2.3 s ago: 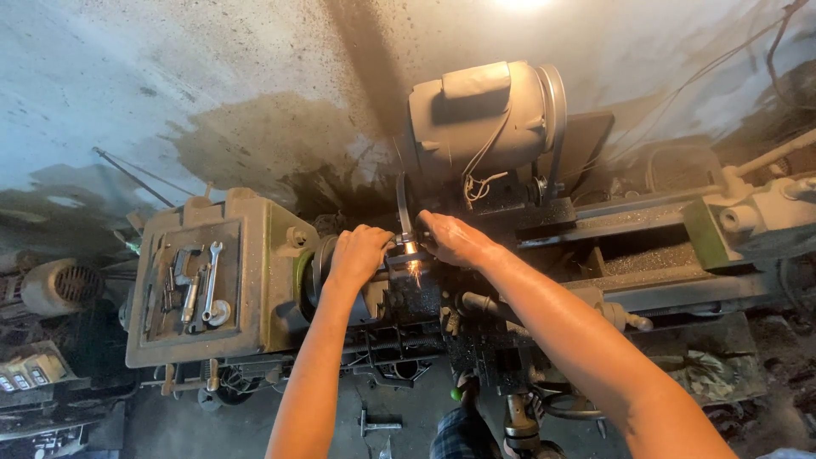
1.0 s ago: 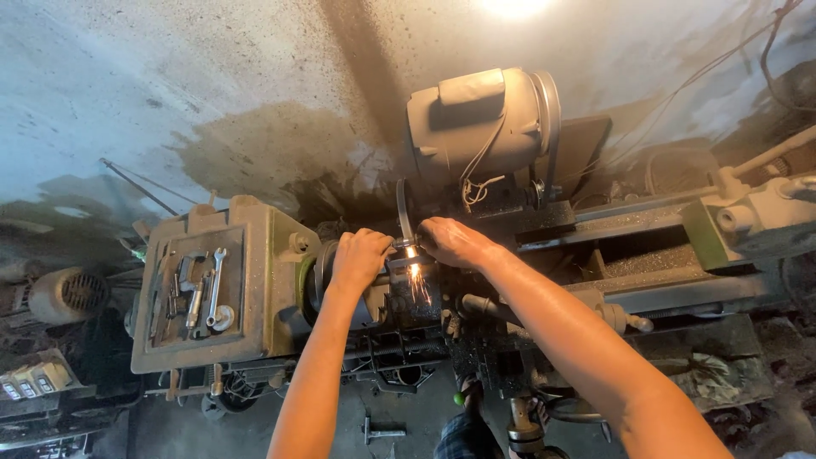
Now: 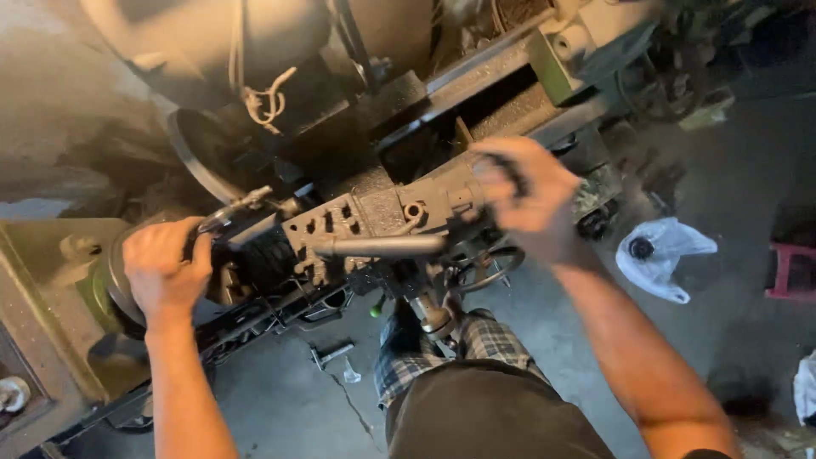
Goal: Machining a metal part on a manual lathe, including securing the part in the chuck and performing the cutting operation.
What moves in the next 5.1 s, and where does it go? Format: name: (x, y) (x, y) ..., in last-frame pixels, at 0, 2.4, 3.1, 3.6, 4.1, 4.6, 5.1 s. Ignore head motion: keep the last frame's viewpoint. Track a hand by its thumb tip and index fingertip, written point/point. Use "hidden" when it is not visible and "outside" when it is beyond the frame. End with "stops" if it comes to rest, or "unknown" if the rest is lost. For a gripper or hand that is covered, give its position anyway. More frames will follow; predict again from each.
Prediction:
small steel camshaft: (229, 212) (224, 219) (222, 221) (220, 220) (220, 217) (221, 210) (207, 216)
lathe carriage handwheel: (486, 270) hidden (485, 273) (481, 278) (461, 288) stops
left hand: (198, 232)/(201, 224) (200, 239)/(189, 228) (197, 245)/(191, 233) (194, 241)/(189, 234) (184, 240)/(184, 235) (198, 228)/(191, 221) (197, 229)/(187, 220)

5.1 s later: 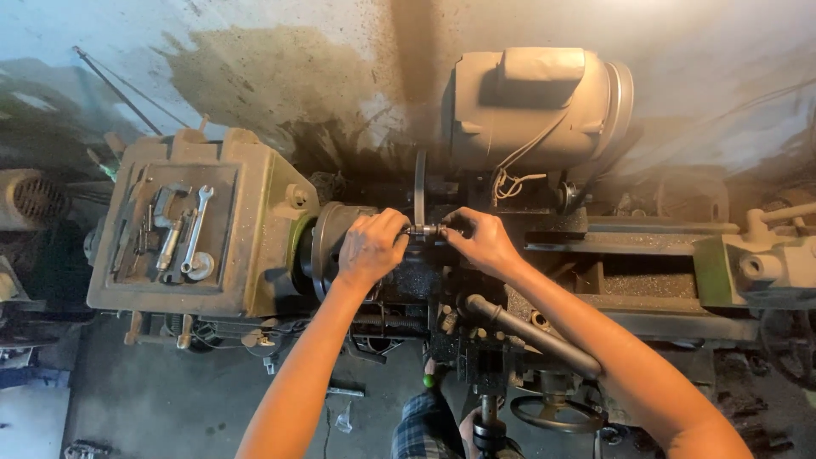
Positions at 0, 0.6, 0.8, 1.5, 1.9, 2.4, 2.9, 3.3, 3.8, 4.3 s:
right hand: (445, 238)/(446, 228) (450, 239)/(447, 217) (486, 233)/(481, 220) (475, 247)/(471, 222) (453, 241)/(448, 218) (450, 238)/(448, 215) (448, 232)/(448, 215) stops

